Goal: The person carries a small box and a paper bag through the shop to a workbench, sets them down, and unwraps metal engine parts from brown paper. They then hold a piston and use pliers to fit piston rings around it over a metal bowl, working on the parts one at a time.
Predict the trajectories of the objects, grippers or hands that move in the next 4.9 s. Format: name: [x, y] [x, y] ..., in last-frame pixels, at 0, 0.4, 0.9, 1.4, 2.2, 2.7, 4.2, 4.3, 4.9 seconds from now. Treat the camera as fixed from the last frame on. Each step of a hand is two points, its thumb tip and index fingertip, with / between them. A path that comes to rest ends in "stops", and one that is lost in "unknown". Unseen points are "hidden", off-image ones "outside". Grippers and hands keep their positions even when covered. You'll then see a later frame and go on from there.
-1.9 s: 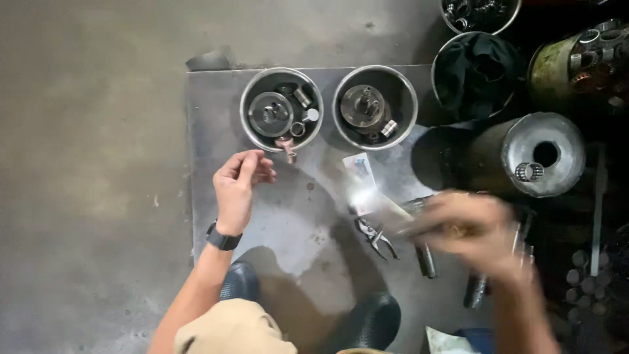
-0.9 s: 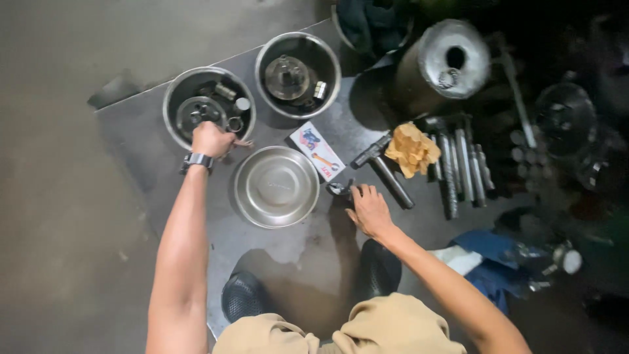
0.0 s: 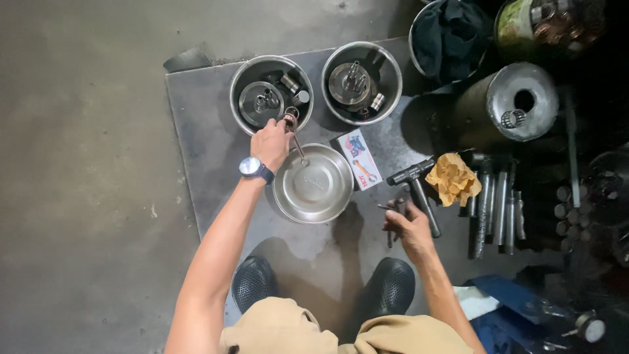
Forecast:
metal pliers: [395, 216] [378, 217] [374, 224] [367, 218] [353, 215] [352, 201] [329, 186] [327, 188] [326, 194]
copper-coloured connecting rod: [298, 146] [294, 127] [235, 74] [274, 64] [272, 70] stops
copper needle bearing cage: [290, 120] [290, 120] [290, 120] [290, 120] [313, 142] [331, 194] [312, 173] [313, 175] [311, 185]
left hand: [291, 132]/[284, 127] [282, 132]/[277, 130] [225, 95]/[222, 95] [250, 68]/[247, 66] [302, 147]/[306, 135] [316, 205]/[323, 144] [315, 182]/[313, 165] [316, 184]/[315, 166] [305, 181]/[316, 179]
right hand: [390, 213]/[390, 204] [370, 217]/[371, 209] [369, 223]/[367, 218] [361, 222]/[359, 218] [344, 220]/[340, 215] [337, 202]/[333, 201] [333, 193]/[331, 183] [331, 193]/[327, 181] [329, 202]/[325, 193]

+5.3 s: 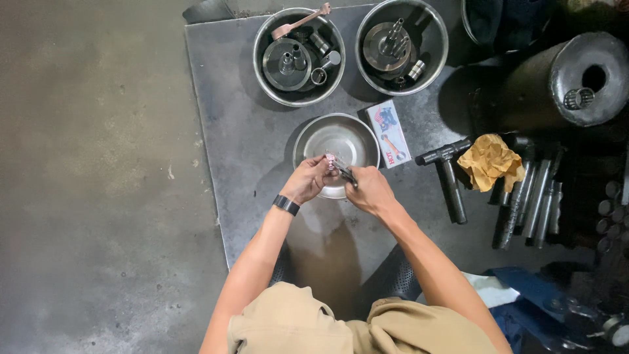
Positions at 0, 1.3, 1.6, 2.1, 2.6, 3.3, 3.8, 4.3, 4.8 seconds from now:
right hand: [349, 183]/[350, 177] [354, 183]/[358, 181] [351, 183]/[353, 180] [354, 180]/[356, 175] [353, 184]/[357, 182] [351, 184]/[353, 181] [357, 185]/[362, 185] [353, 185]/[355, 183] [352, 187]/[359, 191]

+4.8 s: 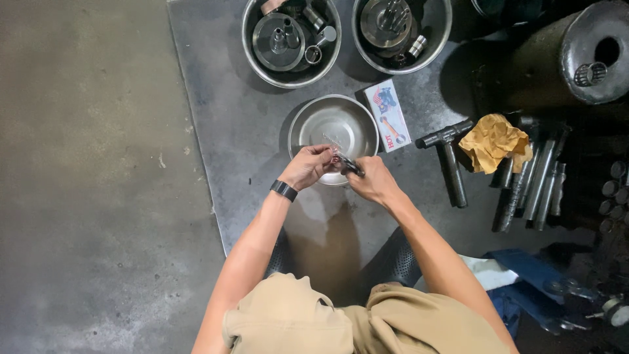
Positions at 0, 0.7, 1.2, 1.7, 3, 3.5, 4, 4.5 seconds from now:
right hand: [350, 173]/[356, 177] [351, 170]/[354, 170] [354, 175]/[360, 169] [349, 171]/[352, 167] [352, 169]/[354, 168] [357, 168]/[361, 167] [351, 170]/[350, 164] [353, 171]/[358, 173]

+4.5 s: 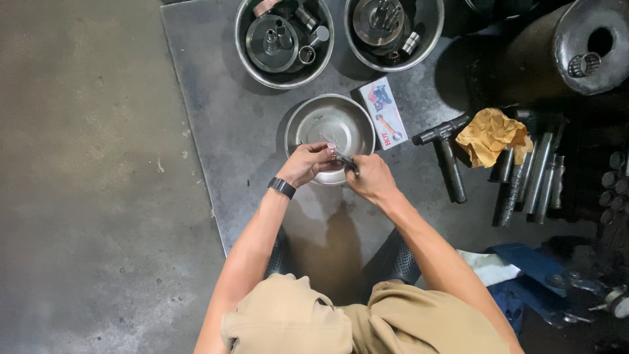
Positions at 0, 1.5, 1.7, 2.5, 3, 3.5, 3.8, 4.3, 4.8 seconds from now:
left hand: [328, 150]/[336, 148] [323, 136]/[334, 133] [323, 139]/[336, 135] [324, 144]/[335, 140] [329, 144]/[335, 138] [326, 143]/[337, 137] [329, 147]/[337, 144] [328, 142]/[338, 136] [327, 143]/[338, 137]
right hand: [350, 170]/[355, 172] [353, 162]/[354, 158] [346, 164]/[345, 157] [349, 166]/[353, 166] [355, 163]/[359, 161] [349, 167]/[349, 163] [352, 167]/[353, 169] [353, 164]/[354, 160] [351, 166]/[352, 163]

